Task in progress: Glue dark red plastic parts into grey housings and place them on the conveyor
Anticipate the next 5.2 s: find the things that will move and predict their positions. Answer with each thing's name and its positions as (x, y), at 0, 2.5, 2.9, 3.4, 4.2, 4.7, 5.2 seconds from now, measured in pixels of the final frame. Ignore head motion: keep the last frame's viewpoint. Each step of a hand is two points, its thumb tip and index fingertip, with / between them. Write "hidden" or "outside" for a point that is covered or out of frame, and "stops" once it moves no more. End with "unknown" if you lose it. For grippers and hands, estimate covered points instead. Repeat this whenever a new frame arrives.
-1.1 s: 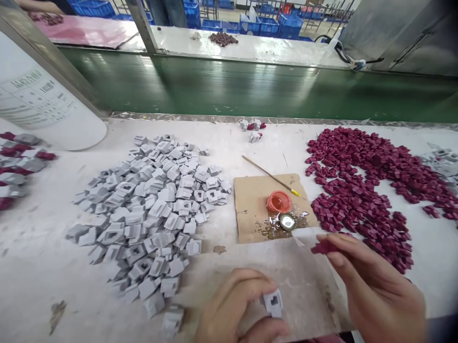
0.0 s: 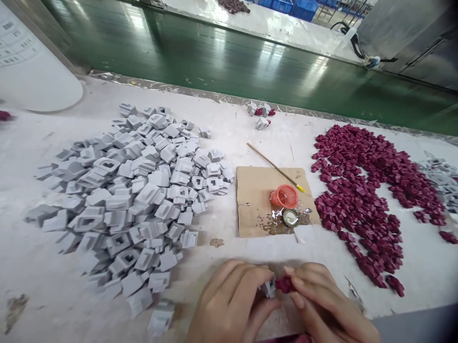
grey plastic housing: (268, 286) (254, 116) stops
dark red plastic part: (284, 284) (260, 112) stops
grey plastic housing: (162, 317) (284, 307) (273, 282) (274, 283) (271, 278) (271, 277) (268, 276)
dark red plastic part: hidden (338, 267) (307, 219) (303, 219) (299, 217) (296, 217) (284, 271)
left hand: (273, 297)/(275, 283) (273, 326)/(291, 306) (262, 287)/(278, 273) (261, 282)/(282, 272) (259, 280)/(275, 267) (262, 283)/(274, 268) (264, 282)/(268, 283)
right hand: (295, 294)/(292, 288) (344, 271)/(348, 260) (321, 228)/(317, 220) (310, 227)/(307, 219) (311, 225)/(304, 215) (305, 222)/(294, 216) (293, 276)/(291, 271)

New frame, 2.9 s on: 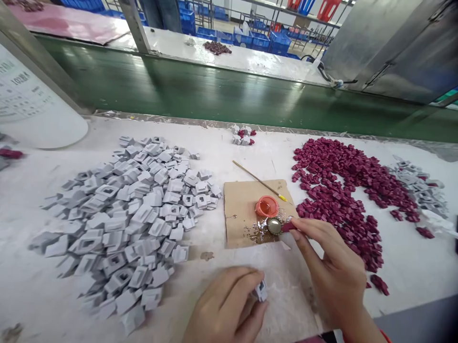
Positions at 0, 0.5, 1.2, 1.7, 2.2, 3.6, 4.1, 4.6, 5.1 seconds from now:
grey plastic housing: (260, 290) (260, 291) (258, 286) (258, 286) (256, 285) (233, 135) (232, 140) stops
dark red plastic part: (288, 226) (286, 227) (283, 225) (280, 225) (271, 278) (240, 139) stops
grey plastic housing: (180, 252) (180, 252) (180, 252) (180, 252) (180, 252) (180, 252) (208, 274) (236, 287) (257, 297)
dark red plastic part: hidden hidden hidden hidden hidden hidden (320, 272) (295, 239) (275, 227)
left hand: (251, 297)/(263, 280) (249, 292)/(266, 278) (247, 290)/(260, 274) (251, 292)/(259, 276) (252, 292)/(255, 291) (236, 156)/(233, 148) (213, 277)/(224, 262) unknown
right hand: (297, 233)/(291, 225) (289, 233)/(284, 225) (290, 230)/(281, 222) (285, 228)/(273, 223) (277, 282)/(274, 276) unknown

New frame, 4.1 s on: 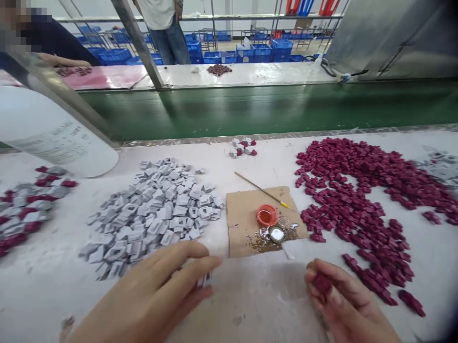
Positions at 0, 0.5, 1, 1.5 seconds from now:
grey plastic housing: (205, 279) (234, 293) (258, 305) (260, 302)
dark red plastic part: (322, 283) (294, 247) (275, 235) (279, 266)
right hand: (326, 287)/(312, 266) (301, 255)/(294, 242) (288, 241)/(270, 235) (294, 277)/(275, 266)

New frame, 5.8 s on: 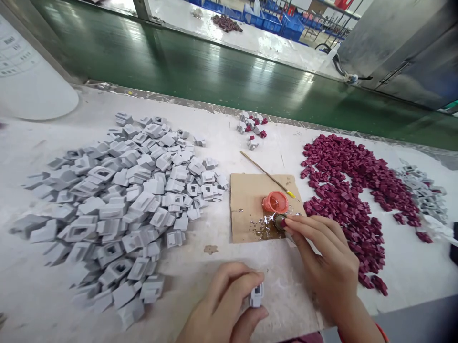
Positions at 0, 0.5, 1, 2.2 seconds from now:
grey plastic housing: hidden (257, 294) (253, 294) (239, 129)
dark red plastic part: (284, 223) (296, 251) (266, 291) (247, 128)
right hand: (293, 228)/(287, 226) (299, 261)/(300, 259) (275, 300)/(274, 306) (340, 259)/(333, 245)

